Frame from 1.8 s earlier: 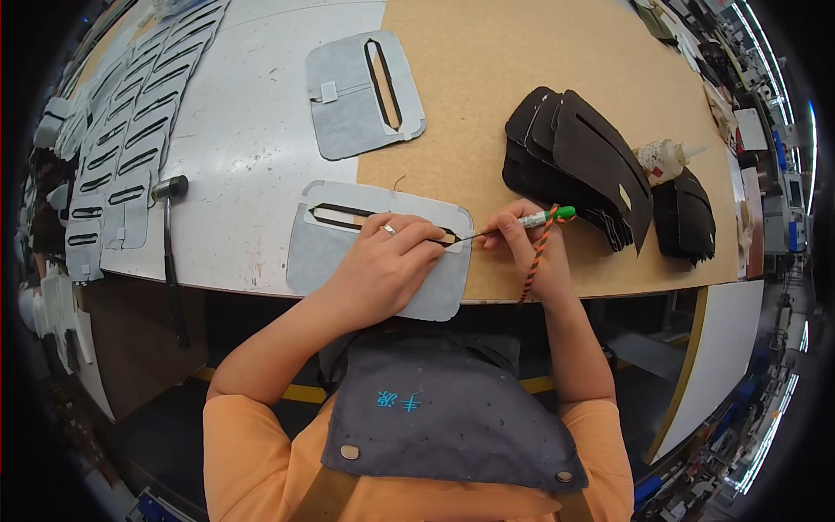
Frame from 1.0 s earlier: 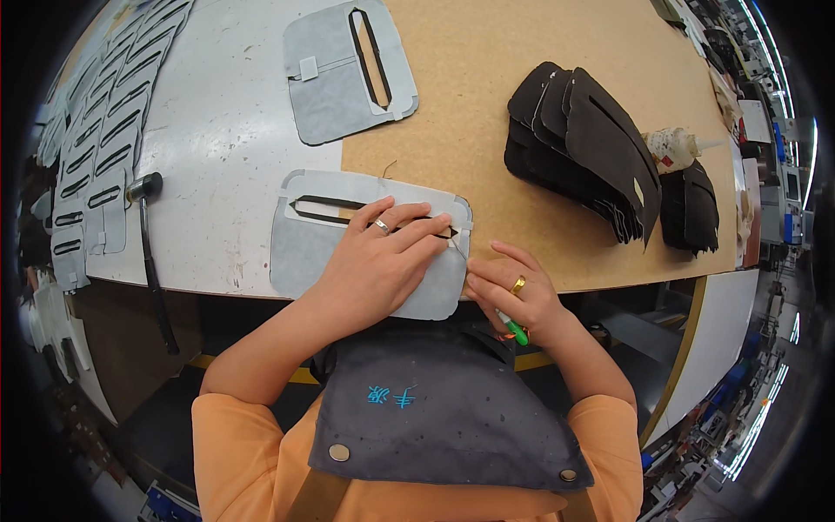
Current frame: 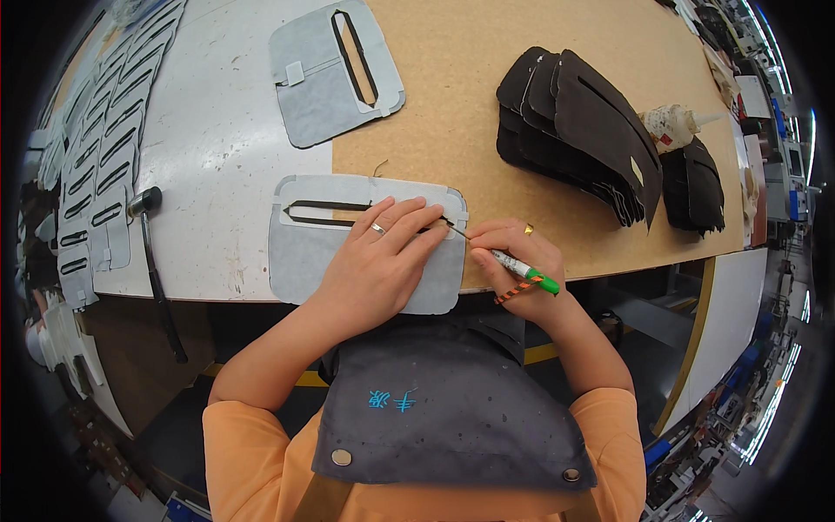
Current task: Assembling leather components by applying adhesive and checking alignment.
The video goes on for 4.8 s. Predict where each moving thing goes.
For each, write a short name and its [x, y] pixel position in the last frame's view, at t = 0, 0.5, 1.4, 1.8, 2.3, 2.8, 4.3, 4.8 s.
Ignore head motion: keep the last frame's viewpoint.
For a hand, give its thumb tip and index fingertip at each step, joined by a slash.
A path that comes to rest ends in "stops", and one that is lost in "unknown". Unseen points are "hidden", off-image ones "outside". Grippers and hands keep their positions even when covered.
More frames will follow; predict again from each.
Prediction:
green-capped awl with braided cord: [511, 264] [522, 222] [564, 231] [533, 233] [517, 226] [498, 324] [523, 289] [501, 297]
slotted dark leather panel with grey backing: [368, 243] [369, 245] [408, 235] [373, 196] [380, 205] stops
left hand: [416, 257]/[439, 231] [413, 261]/[443, 230] [375, 204]/[369, 176] [315, 230]/[347, 221] [418, 286]/[435, 268] [419, 284]/[438, 269] [416, 286]/[444, 252] [419, 291]/[444, 258]
right hand: [472, 254]/[478, 245] [491, 220]/[486, 221] [537, 221]/[527, 196] [507, 225]/[489, 220] [485, 226]/[479, 239] [469, 305]/[476, 300] [486, 277]/[491, 274] [465, 275]/[474, 272]

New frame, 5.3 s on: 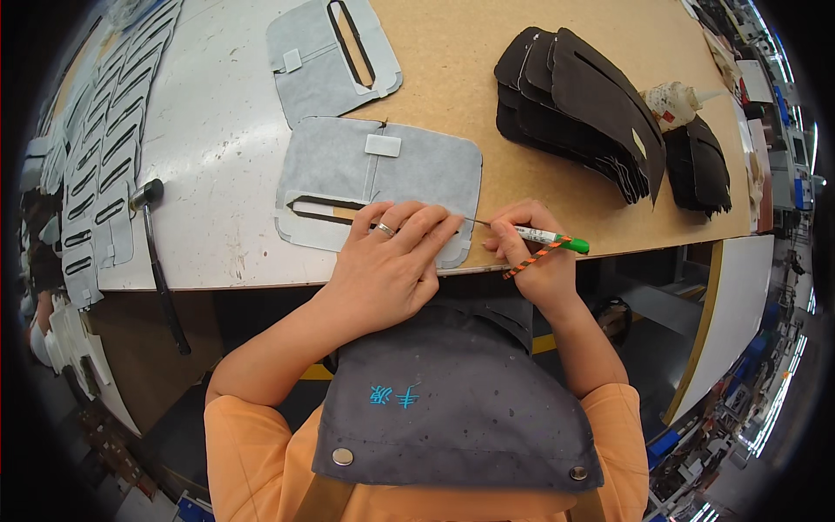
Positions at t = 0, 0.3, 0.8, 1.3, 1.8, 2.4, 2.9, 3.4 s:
green-capped awl with braided cord: [530, 234] [481, 267] [530, 194] [559, 205] [716, 168] [563, 204] [532, 181] [514, 281]
slotted dark leather panel with grey backing: [378, 191] [378, 190] [367, 211] [400, 195] [602, 97] stops
slotted dark leather panel with grey backing: [333, 60] [333, 60] [333, 60] [333, 60] [328, 51] [377, 213] stops
left hand: [424, 264]/[453, 219] [416, 245]/[419, 178] [259, 188]/[252, 148] [266, 161]/[264, 131] [304, 121]/[319, 106] [434, 246]/[443, 219] [430, 241]/[450, 222] [428, 242]/[446, 222]
right hand: [495, 222]/[496, 224] [464, 264]/[460, 246] [488, 166]/[484, 179] [525, 170]/[530, 161] [713, 142]/[713, 135] [516, 202]/[509, 170] [499, 178]/[489, 196] [486, 262]/[487, 254]

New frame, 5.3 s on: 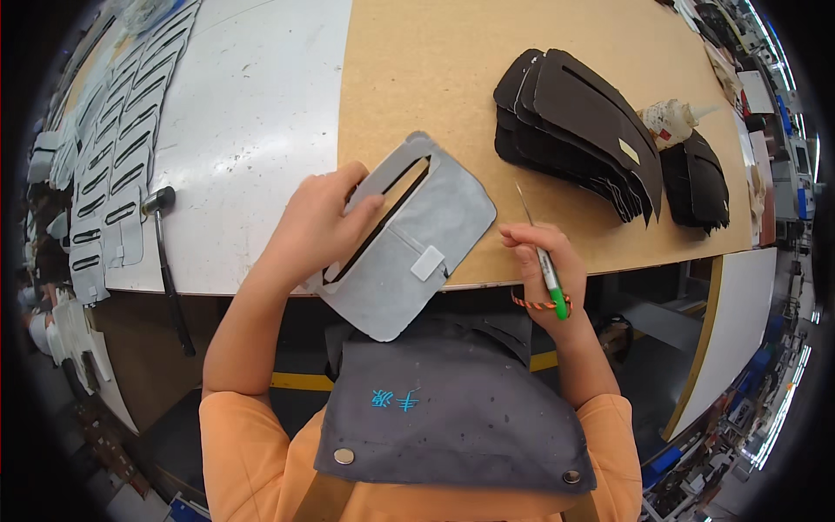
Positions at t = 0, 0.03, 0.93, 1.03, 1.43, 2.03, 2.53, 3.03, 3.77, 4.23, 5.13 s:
green-capped awl with braided cord: [544, 261] [545, 265] [495, 188] [493, 189] [487, 310] [503, 289] [506, 273] [505, 248] [478, 265] [562, 254] [507, 178]
slotted dark leather panel with grey backing: [403, 238] [399, 227] [361, 199] [361, 199] [361, 199] [361, 200] [362, 201] [363, 201] [362, 203] [379, 264] [369, 206]
left hand: [371, 202]/[360, 174] [362, 195]/[354, 172] [412, 262]/[424, 245] [412, 262]/[426, 244] [414, 261]/[425, 247] [409, 262]/[425, 241] [410, 270]/[430, 242] [411, 274]/[434, 242] [406, 261]/[429, 213] [278, 298]/[290, 225] [278, 179]/[281, 150]
right hand: [514, 247]/[512, 230] [514, 248]/[512, 231] [465, 189]/[455, 209] [463, 194]/[456, 212] [463, 292]/[464, 279] [471, 275]/[474, 266] [468, 265]/[473, 255] [467, 244]/[469, 239] [446, 278]/[454, 243] [498, 242]/[508, 239] [471, 162]/[471, 170]

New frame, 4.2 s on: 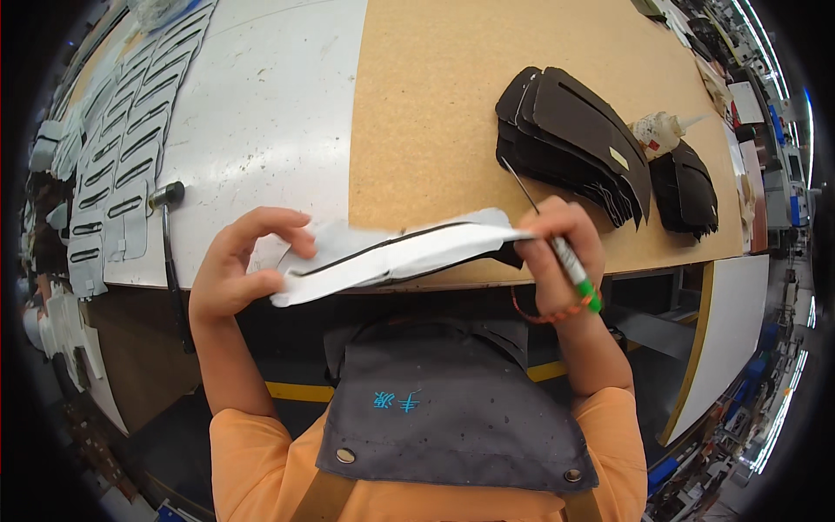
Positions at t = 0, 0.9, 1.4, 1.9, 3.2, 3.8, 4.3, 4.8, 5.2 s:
green-capped awl with braided cord: [562, 251] [510, 186] [503, 179] [500, 177] [461, 174] [449, 163] [465, 159] [454, 152] [436, 142]
slotted dark leather panel with grey backing: [395, 254] [384, 212] [386, 197] [381, 194] [349, 179] [349, 189] [348, 192] [347, 190] [312, 175]
left hand: [291, 288]/[305, 219] [292, 178]/[296, 151] [294, 170]/[299, 143] [301, 166]/[295, 138] [259, 150]/[257, 127] [261, 139]/[260, 121] [268, 147]/[267, 145] [269, 146]/[264, 142] [233, 145]/[230, 131]
right hand: [503, 241]/[513, 236] [476, 171]/[476, 178] [475, 166]/[474, 168] [471, 165]/[471, 169] [440, 179]/[437, 158] [428, 182]/[420, 149] [441, 181]/[433, 140] [428, 173]/[425, 132] [407, 143]/[414, 128]

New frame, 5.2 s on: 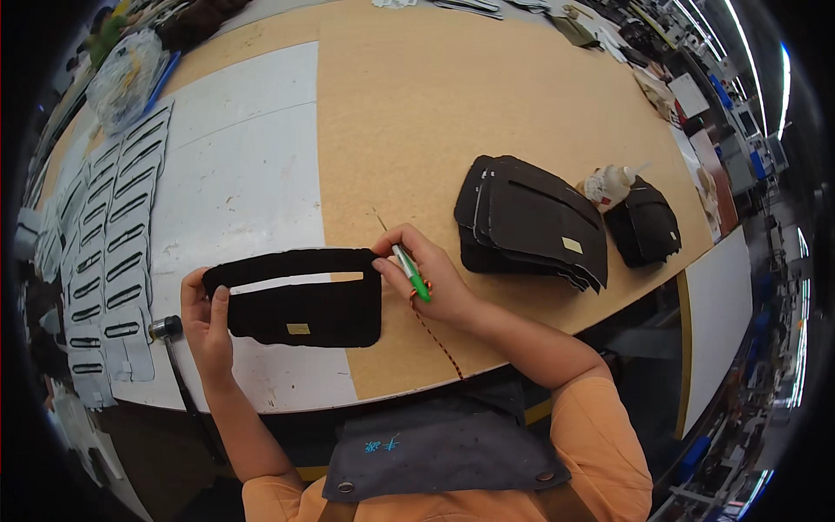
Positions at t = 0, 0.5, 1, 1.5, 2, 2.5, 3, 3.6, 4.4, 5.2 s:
green-capped awl with braided cord: [403, 261] [613, 313] [644, 297] [528, 361] [531, 308] [518, 318] [473, 305] [471, 306] [489, 371] [475, 383]
slotted dark leather panel with grey backing: [296, 298] [437, 301] [550, 219] stops
slotted dark leather panel with grey backing: [128, 347] [128, 347] [128, 347] [128, 347] [125, 348] [122, 315] [356, 367] stops
left hand: [220, 287]/[213, 273] [240, 321]/[214, 276] [357, 336]/[360, 309] [417, 381]/[408, 388] [153, 330]/[142, 331] [135, 326]/[128, 318] [414, 379]/[410, 359] [413, 376]/[420, 355] [409, 366]/[418, 352] [413, 371]/[420, 349]
right hand: [378, 267]/[381, 251] [575, 282]/[604, 275] [631, 265]/[611, 256] [532, 337]/[508, 359] [531, 292]/[514, 292] [494, 320]/[495, 303] [462, 307]/[452, 307] [453, 312]/[450, 319] [464, 369]/[466, 363] [449, 369]/[451, 364]

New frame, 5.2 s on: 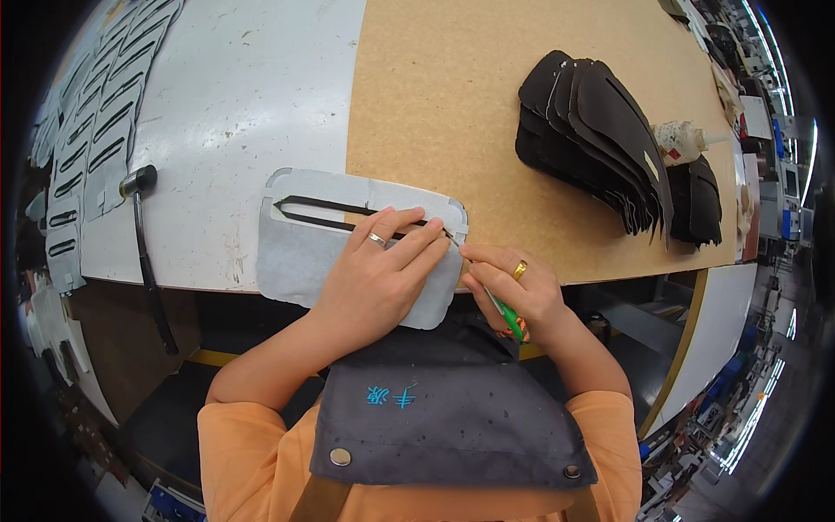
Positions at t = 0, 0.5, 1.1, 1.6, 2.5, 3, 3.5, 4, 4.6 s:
green-capped awl with braided cord: [496, 300] [539, 233] [584, 232] [534, 236] [515, 327] [513, 304] [542, 286] [508, 298] [539, 262]
slotted dark leather panel with grey backing: [361, 247] [362, 248] [409, 231] [394, 190] [387, 193] stops
left hand: [423, 267]/[439, 241] [413, 265]/[445, 233] [367, 195]/[362, 179] [382, 289]/[367, 292] [423, 278]/[428, 264] [417, 286]/[441, 268] [431, 286]/[447, 251] [437, 287]/[450, 252] [432, 288]/[452, 240]
right hand: [467, 274]/[473, 268] [506, 224]/[508, 229] [571, 224]/[561, 193] [501, 235]/[492, 236] [474, 308]/[487, 303] [481, 289]/[491, 285] [498, 271]/[510, 268] [477, 273]/[489, 269] [507, 245]/[510, 247]

